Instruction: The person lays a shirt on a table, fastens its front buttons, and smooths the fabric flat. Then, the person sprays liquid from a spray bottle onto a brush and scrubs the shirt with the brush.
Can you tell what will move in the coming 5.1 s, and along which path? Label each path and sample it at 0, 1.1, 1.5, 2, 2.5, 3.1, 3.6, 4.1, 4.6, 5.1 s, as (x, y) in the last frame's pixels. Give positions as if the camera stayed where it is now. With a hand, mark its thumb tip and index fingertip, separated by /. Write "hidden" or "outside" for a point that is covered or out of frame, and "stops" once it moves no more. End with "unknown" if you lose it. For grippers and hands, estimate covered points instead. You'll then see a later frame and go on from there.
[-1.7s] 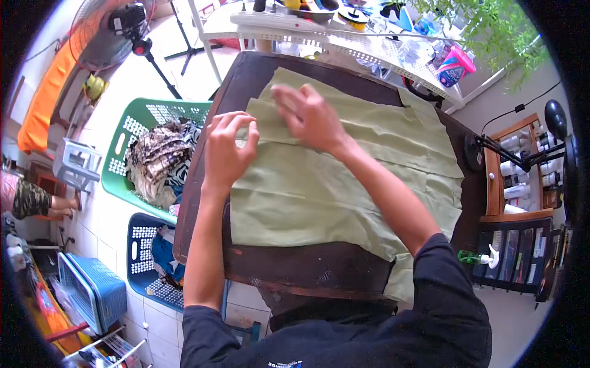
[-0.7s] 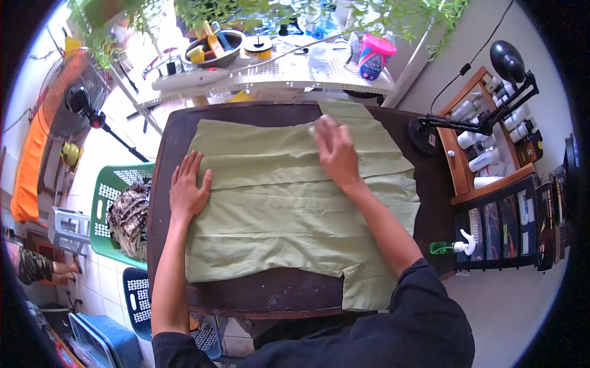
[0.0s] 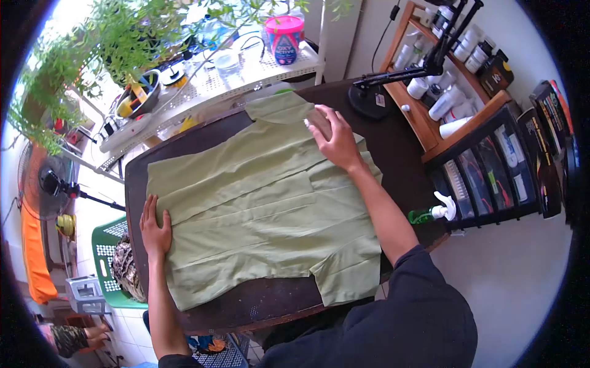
light green shirt: (272, 207) (261, 212) (270, 238) (264, 240) stops
wooden scrub brush: (320, 121) (330, 129) (345, 179) (303, 136) (291, 143) (284, 139) (279, 145) (292, 134) (284, 139) (287, 140)
left hand: (165, 214)/(156, 197) (167, 229)/(150, 211) (173, 253)/(152, 233) (309, 204)/(287, 176) stops
right hand: (323, 122)/(328, 104) (324, 133)/(327, 116) (339, 181)/(345, 160) (294, 155)/(291, 132) (292, 151)/(289, 132) (289, 154)/(284, 135) (291, 150)/(289, 130) (293, 147)/(291, 128) (294, 149)/(290, 130) (298, 146)/(299, 128)

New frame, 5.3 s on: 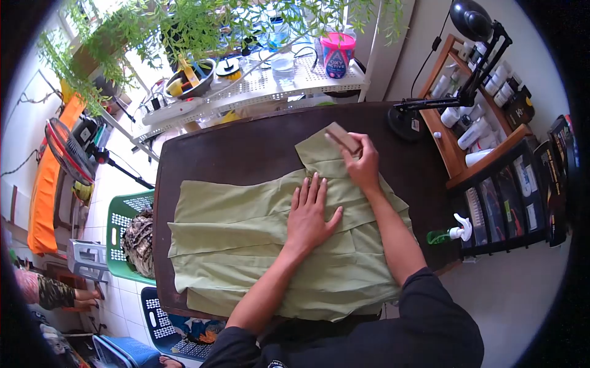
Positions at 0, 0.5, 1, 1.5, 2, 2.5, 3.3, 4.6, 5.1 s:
light green shirt: (288, 236) (288, 236) (288, 236) (288, 236) (288, 236) (288, 236) (288, 236) (258, 248) (248, 244)
wooden scrub brush: (343, 139) (349, 138) (336, 145) (319, 154) (354, 131) (386, 176) (389, 191) (223, 185) (191, 183)
left hand: (338, 209)/(320, 179) (338, 210)/(321, 180) (339, 209)/(322, 180) (338, 207)/(321, 178) (338, 202)/(320, 173) (339, 210)/(321, 182) (321, 189)/(318, 171) (186, 262)/(179, 250) (183, 263)/(178, 251)
right hand: (338, 153)/(342, 139) (339, 155)/(344, 142) (343, 154)/(347, 139) (335, 156)/(335, 138) (357, 143)/(358, 126) (383, 202)/(388, 188) (375, 217)/(384, 206) (232, 197)/(231, 183) (203, 194)/(202, 181)

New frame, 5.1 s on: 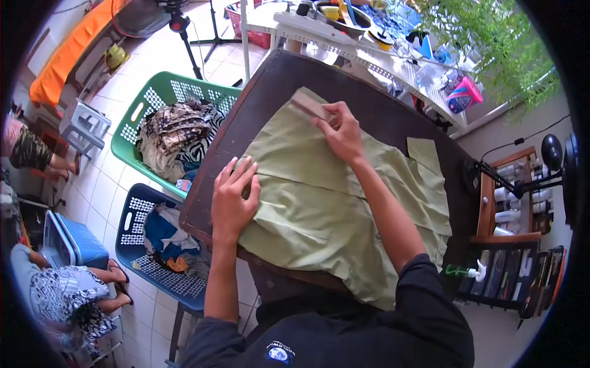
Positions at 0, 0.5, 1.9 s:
light green shirt: (346, 198) (362, 207) (379, 213)
wooden scrub brush: (312, 106) (410, 205) (353, 204)
right hand: (319, 124)/(325, 111) (405, 222)/(416, 209) (367, 214)/(371, 195)

